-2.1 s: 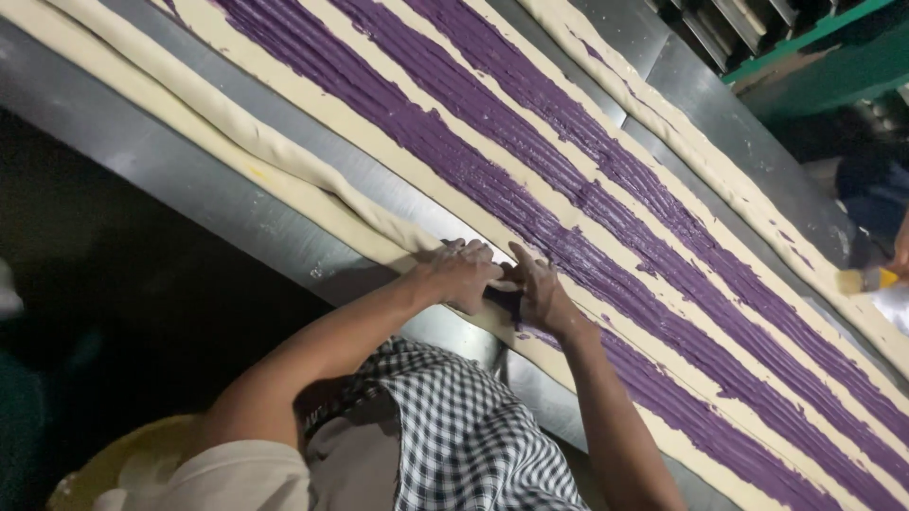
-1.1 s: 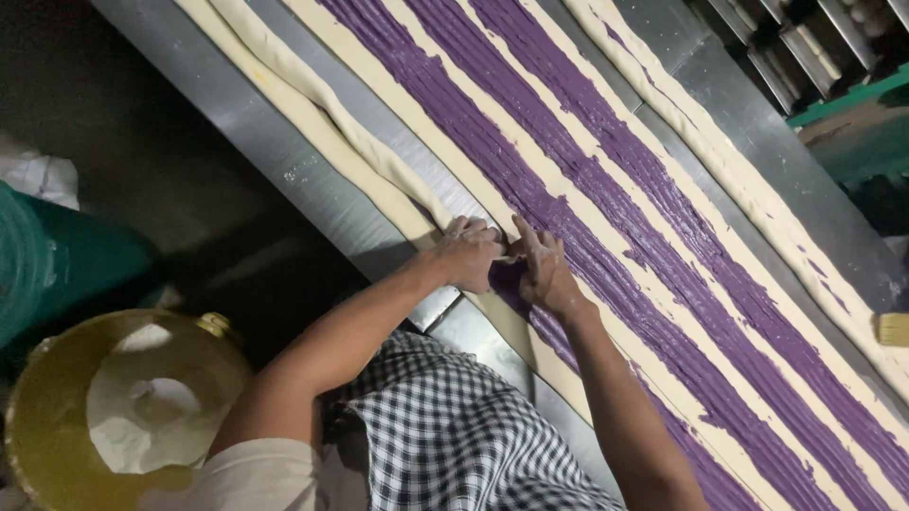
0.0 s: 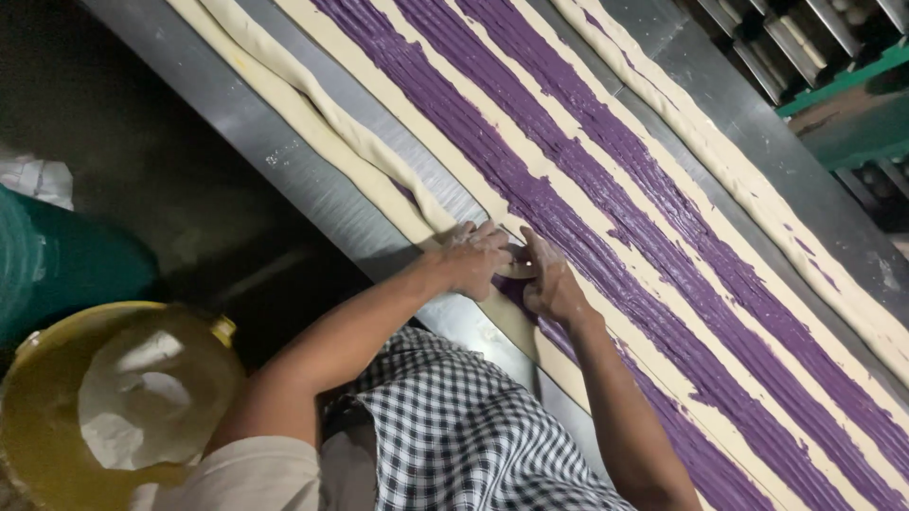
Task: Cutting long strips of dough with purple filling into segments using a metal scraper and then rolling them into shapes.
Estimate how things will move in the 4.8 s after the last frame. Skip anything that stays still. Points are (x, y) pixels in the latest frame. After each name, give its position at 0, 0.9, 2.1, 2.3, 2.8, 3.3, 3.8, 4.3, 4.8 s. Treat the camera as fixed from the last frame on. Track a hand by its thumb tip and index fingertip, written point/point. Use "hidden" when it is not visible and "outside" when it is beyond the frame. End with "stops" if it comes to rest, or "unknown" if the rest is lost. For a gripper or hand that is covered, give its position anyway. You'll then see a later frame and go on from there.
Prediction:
long rolled dough strip with purple filling: (443, 230) (436, 233) (429, 228) (421, 220) (421, 219) (449, 254) (454, 256) (488, 262) (482, 258)
left hand: (482, 287)/(500, 263) (495, 303)/(515, 288) (485, 318)/(517, 285) (481, 314)/(502, 291) (492, 331)/(513, 309) (534, 372)/(553, 350) (561, 390)/(586, 368) (574, 386)/(595, 361) (582, 414)/(603, 386)
right hand: (538, 285)/(523, 229) (537, 302)/(549, 246) (539, 312)/(547, 261) (524, 319)/(525, 259) (540, 332)/(548, 272) (602, 373)/(596, 316) (626, 386)/(624, 327) (629, 392)/(626, 335) (627, 413)/(635, 356)

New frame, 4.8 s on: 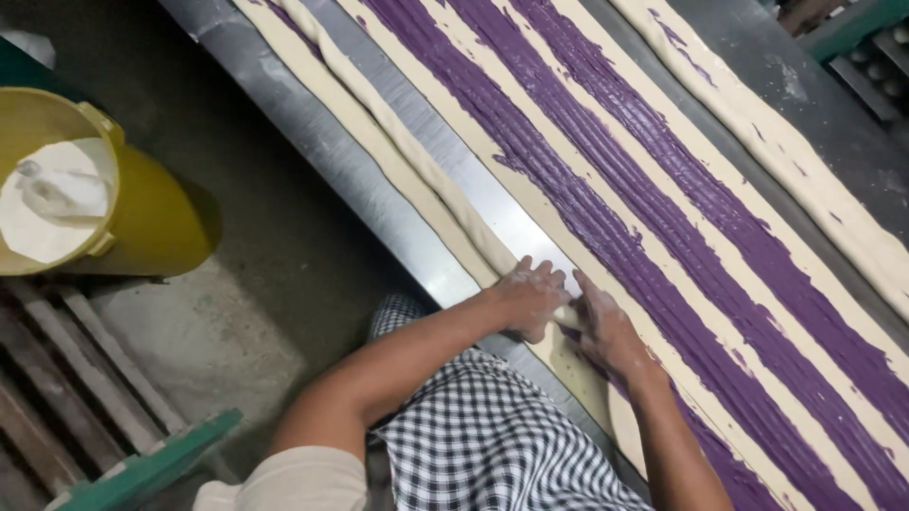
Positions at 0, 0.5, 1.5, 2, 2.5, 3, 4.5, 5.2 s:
long rolled dough strip with purple filling: (423, 177) (373, 151) (433, 201) (434, 200) (519, 253) (525, 250) (614, 322) (619, 331)
left hand: (529, 331)/(555, 306) (550, 370)/(583, 349) (556, 382)/(577, 353) (582, 390)/(604, 364) (607, 407)/(626, 384) (609, 414)/(635, 391) (663, 451)/(678, 437) (676, 476)/(690, 454)
right hand: (580, 333)/(581, 269) (604, 371)/(606, 320) (610, 386)/(603, 360) (633, 397)/(631, 366) (660, 419)/(651, 395) (665, 429)/(648, 404) (738, 494)/(719, 466) (738, 494)/(712, 474)

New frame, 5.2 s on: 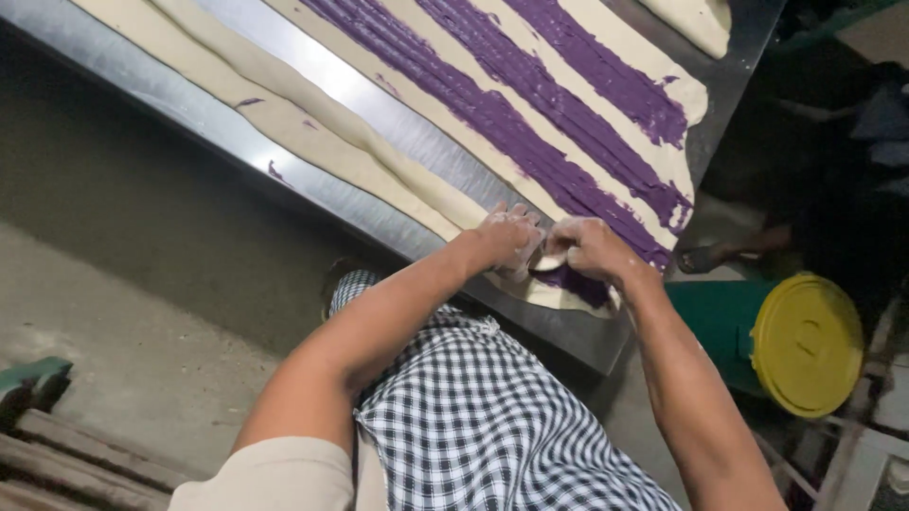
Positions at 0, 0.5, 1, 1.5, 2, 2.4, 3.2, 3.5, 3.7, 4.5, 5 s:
long rolled dough strip with purple filling: (313, 121) (308, 123) (300, 141) (308, 129) (330, 109) (348, 120) (341, 119) (247, 127) outside stops
left hand: (521, 265)/(533, 239) (533, 278)/(534, 259) (554, 289)/(551, 273) (551, 295)/(556, 279) (548, 304)/(557, 295) (534, 309)/(555, 281) (536, 327)/(540, 285) (419, 277)/(416, 229) (191, 231)/(173, 194) outside outside
right hand: (572, 256)/(548, 248) (579, 274)/(560, 267) (600, 288)/(583, 263) (607, 306)/(589, 289) (594, 317)/(589, 296) (575, 336)/(588, 312) (541, 320)/(561, 289) (488, 296)/(517, 264) (401, 256)/(437, 223) (66, 66)/(97, 37) outside

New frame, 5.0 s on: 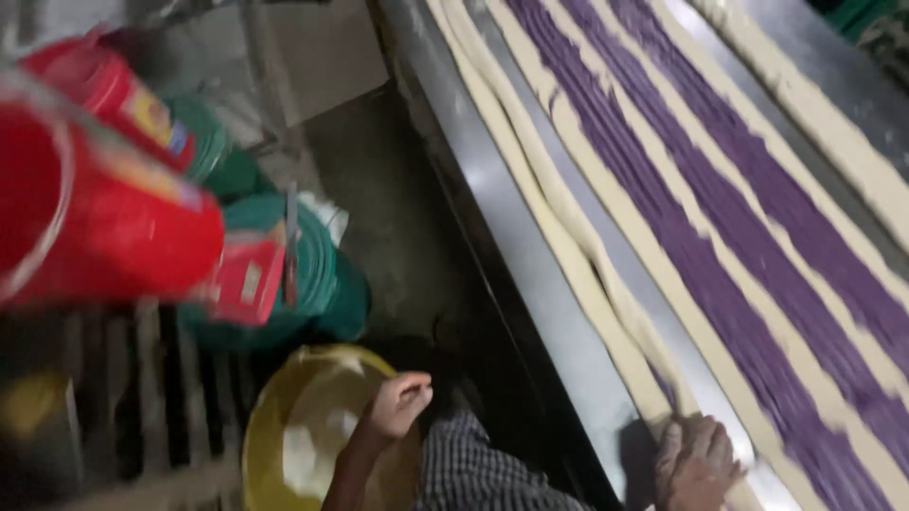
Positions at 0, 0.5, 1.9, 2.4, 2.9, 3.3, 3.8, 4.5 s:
long-bladed knife: (291, 241) (291, 241) (291, 241) (291, 241) (291, 241) (291, 241) (291, 241) (358, 330)
left hand: (426, 390)/(432, 383) (531, 276)/(536, 263) unknown
right hand: (674, 433)/(712, 426) (652, 391)/(688, 380) outside (413, 76)/(418, 80) (351, 117)/(365, 122) (346, 127)/(350, 139) (305, 173)/(317, 190) (322, 284)/(325, 289)

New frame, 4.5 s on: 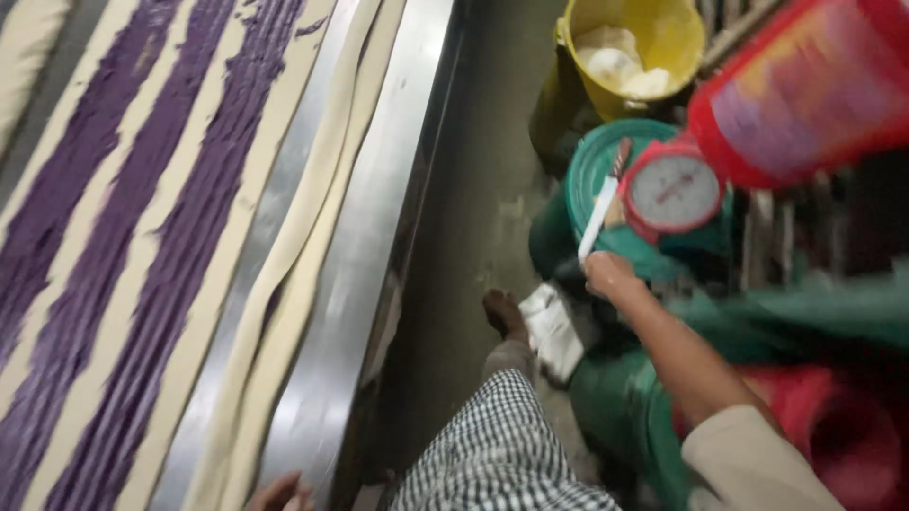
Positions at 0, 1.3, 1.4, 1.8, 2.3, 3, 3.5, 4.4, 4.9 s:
long-bladed knife: (604, 203) hidden hidden outside outside outside outside outside outside
left hand: (318, 478)/(319, 455) outside outside outside outside outside outside (403, 397)/(409, 412) (452, 304)/(463, 320)

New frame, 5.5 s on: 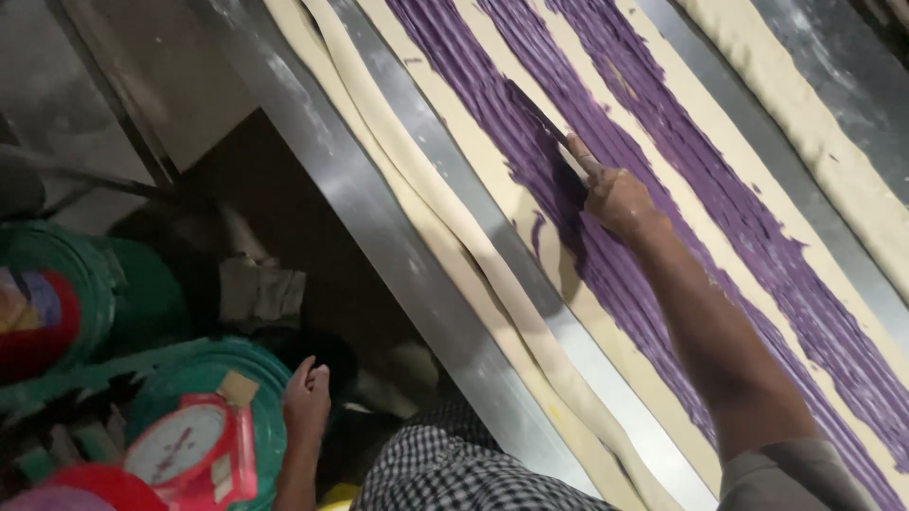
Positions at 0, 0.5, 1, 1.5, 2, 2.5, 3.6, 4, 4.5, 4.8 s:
long-bladed knife: (554, 132) (556, 132) (557, 148) (558, 171) (562, 169) (581, 194) (624, 242) (643, 258) (673, 278) (697, 317)
left hand: (323, 366)/(315, 356) (314, 374)/(305, 363) (310, 363)/(302, 353) (325, 353)/(320, 342) (327, 362)/(321, 354) (337, 366)/(331, 359) (357, 429)/(353, 423) (366, 429)/(358, 420) (378, 456)/(368, 447) (391, 455)/(382, 444)
right hand: (592, 201)/(574, 132) (596, 187)/(572, 134) (603, 201)/(578, 151) (596, 222)/(573, 173) (602, 223)/(581, 171) (627, 255)/(599, 198) (672, 297)/(644, 244) (669, 314)/(661, 261) (714, 346)/(695, 288) (736, 383)/(719, 326)

